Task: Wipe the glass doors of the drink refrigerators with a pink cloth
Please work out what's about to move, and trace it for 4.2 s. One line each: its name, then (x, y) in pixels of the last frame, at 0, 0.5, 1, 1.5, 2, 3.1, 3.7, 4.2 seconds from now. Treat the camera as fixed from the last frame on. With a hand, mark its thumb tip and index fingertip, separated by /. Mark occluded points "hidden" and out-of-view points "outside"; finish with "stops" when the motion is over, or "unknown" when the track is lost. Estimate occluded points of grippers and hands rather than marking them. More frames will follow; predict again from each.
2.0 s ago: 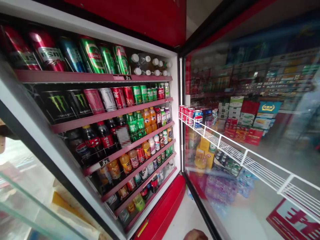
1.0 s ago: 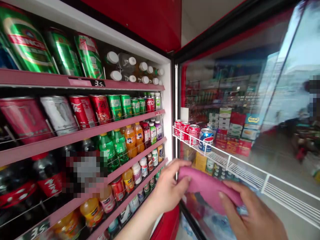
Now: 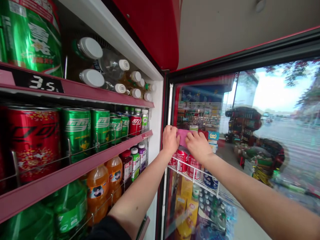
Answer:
pink cloth: (185, 138) (185, 137) (182, 125) (182, 105) (184, 87) (214, 83) (238, 83) (227, 83)
left hand: (177, 135)/(179, 133) (183, 150)/(183, 139) (178, 137)/(179, 127) (179, 117)/(179, 107) (181, 102)/(180, 91) (213, 100)/(210, 86) (239, 98)/(236, 84) (223, 98)/(222, 85)
right hand: (189, 142)/(189, 142) (187, 151)/(183, 141) (181, 139)/(179, 130) (181, 118)/(179, 107) (182, 102)/(181, 90) (213, 99)/(211, 86) (238, 99)/(238, 83) (221, 100)/(224, 84)

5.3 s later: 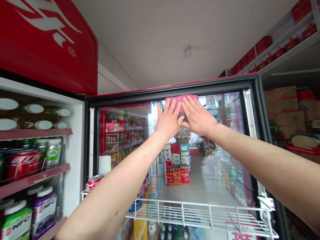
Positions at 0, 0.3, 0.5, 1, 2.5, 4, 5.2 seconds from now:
pink cloth: (182, 102) (198, 100) (208, 100) (227, 99) (224, 131) (208, 160) (182, 118)
left hand: (183, 117)/(180, 104) (196, 117)/(196, 102) (206, 115)/(207, 101) (222, 115)/(227, 101) (215, 147)/(223, 135) (207, 177)/(205, 164) (177, 132)/(178, 119)
right hand: (180, 122)/(181, 103) (197, 119)/(197, 100) (209, 117)/(208, 98) (228, 114)/(227, 99) (232, 145)/(222, 132) (217, 177)/(205, 163) (184, 132)/(180, 118)

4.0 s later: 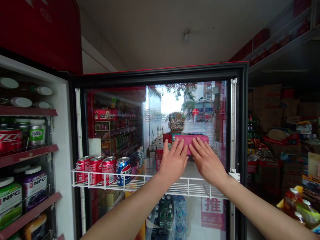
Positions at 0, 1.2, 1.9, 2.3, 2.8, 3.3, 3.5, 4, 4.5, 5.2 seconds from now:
pink cloth: (190, 143) (171, 104) (160, 144) (152, 122) (145, 93) (142, 125) (142, 130) (136, 138) (124, 109) (119, 107)
left hand: (188, 156)/(188, 146) (165, 117)/(168, 105) (158, 162)/(157, 146) (150, 139)/(150, 124) (140, 109)/(142, 95) (134, 140)/(138, 128) (134, 145)/(137, 134) (132, 153)/(132, 140) (118, 121)/(122, 111) (111, 120)/(116, 109)
right hand: (196, 157)/(188, 145) (172, 117)/(169, 104) (168, 158)/(157, 147) (159, 136)/(151, 125) (150, 108)/(146, 97) (148, 140)/(139, 129) (148, 145)/(139, 134) (140, 153)/(132, 142) (131, 123)/(123, 113) (124, 120)/(117, 110)

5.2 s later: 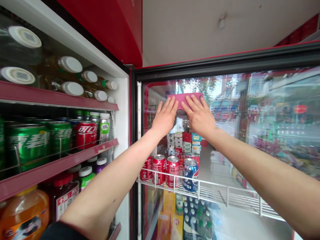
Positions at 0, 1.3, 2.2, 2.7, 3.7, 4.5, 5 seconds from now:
pink cloth: (183, 100) (161, 113) (152, 94) (152, 118) (157, 137) (191, 141) (224, 145)
left hand: (173, 114)/(178, 102) (154, 121)/(157, 117) (149, 107)/(149, 96) (148, 131)/(148, 121) (153, 150)/(153, 140) (187, 154)/(185, 143) (224, 160)/(219, 147)
right hand: (189, 115)/(181, 103) (169, 124)/(162, 117) (152, 108)/(149, 97) (153, 134)/(149, 122) (158, 152)/(155, 141) (195, 157)/(188, 145) (234, 165)/(223, 150)

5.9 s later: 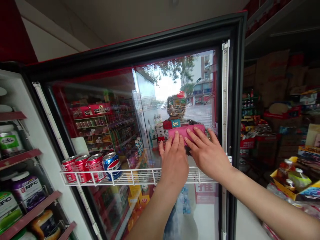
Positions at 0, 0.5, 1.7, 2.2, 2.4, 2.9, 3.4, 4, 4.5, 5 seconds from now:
pink cloth: (186, 134) (202, 133) (201, 54) (201, 78) (202, 88) (202, 110) (198, 126) (172, 61) (173, 79) (175, 104)
left hand: (182, 150)/(183, 137) (195, 152)/(200, 137) (191, 71)/(197, 57) (191, 97)/(199, 80) (192, 106)/(199, 92) (193, 126)/(200, 114) (188, 140)/(194, 131) (159, 79)/(169, 66) (163, 95)/(170, 82) (164, 119)/(173, 107)
right hand: (190, 150)/(184, 139) (207, 152)/(201, 139) (206, 68)/(199, 59) (205, 96)/(199, 82) (206, 106)/(200, 94) (209, 126)/(198, 115) (208, 141)/(196, 133) (182, 79)/(172, 65) (182, 95)/(173, 80) (184, 119)/(172, 104)

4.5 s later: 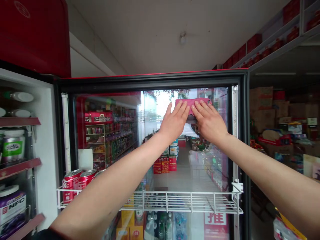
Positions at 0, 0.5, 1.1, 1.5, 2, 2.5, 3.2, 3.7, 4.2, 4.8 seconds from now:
pink cloth: (192, 105) (192, 127) (190, 147) (184, 154) (170, 110) (163, 105) (158, 134) (152, 152) (143, 126) (131, 96)
left hand: (182, 118)/(189, 107) (181, 140)/(189, 129) (182, 159)/(186, 149) (176, 168)/(180, 158) (161, 121)/(166, 111) (151, 120)/(160, 106) (152, 149)/(155, 137) (143, 166)/(148, 156) (133, 138)/(140, 130) (123, 107)/(131, 100)
right hand: (198, 119)/(192, 106) (199, 141)/(190, 127) (197, 160)/(189, 151) (186, 170)/(182, 158) (174, 124)/(169, 112) (167, 120)/(159, 105) (163, 150)/(154, 138) (156, 169)/(148, 157) (150, 140)/(142, 130) (136, 107)/(134, 99)

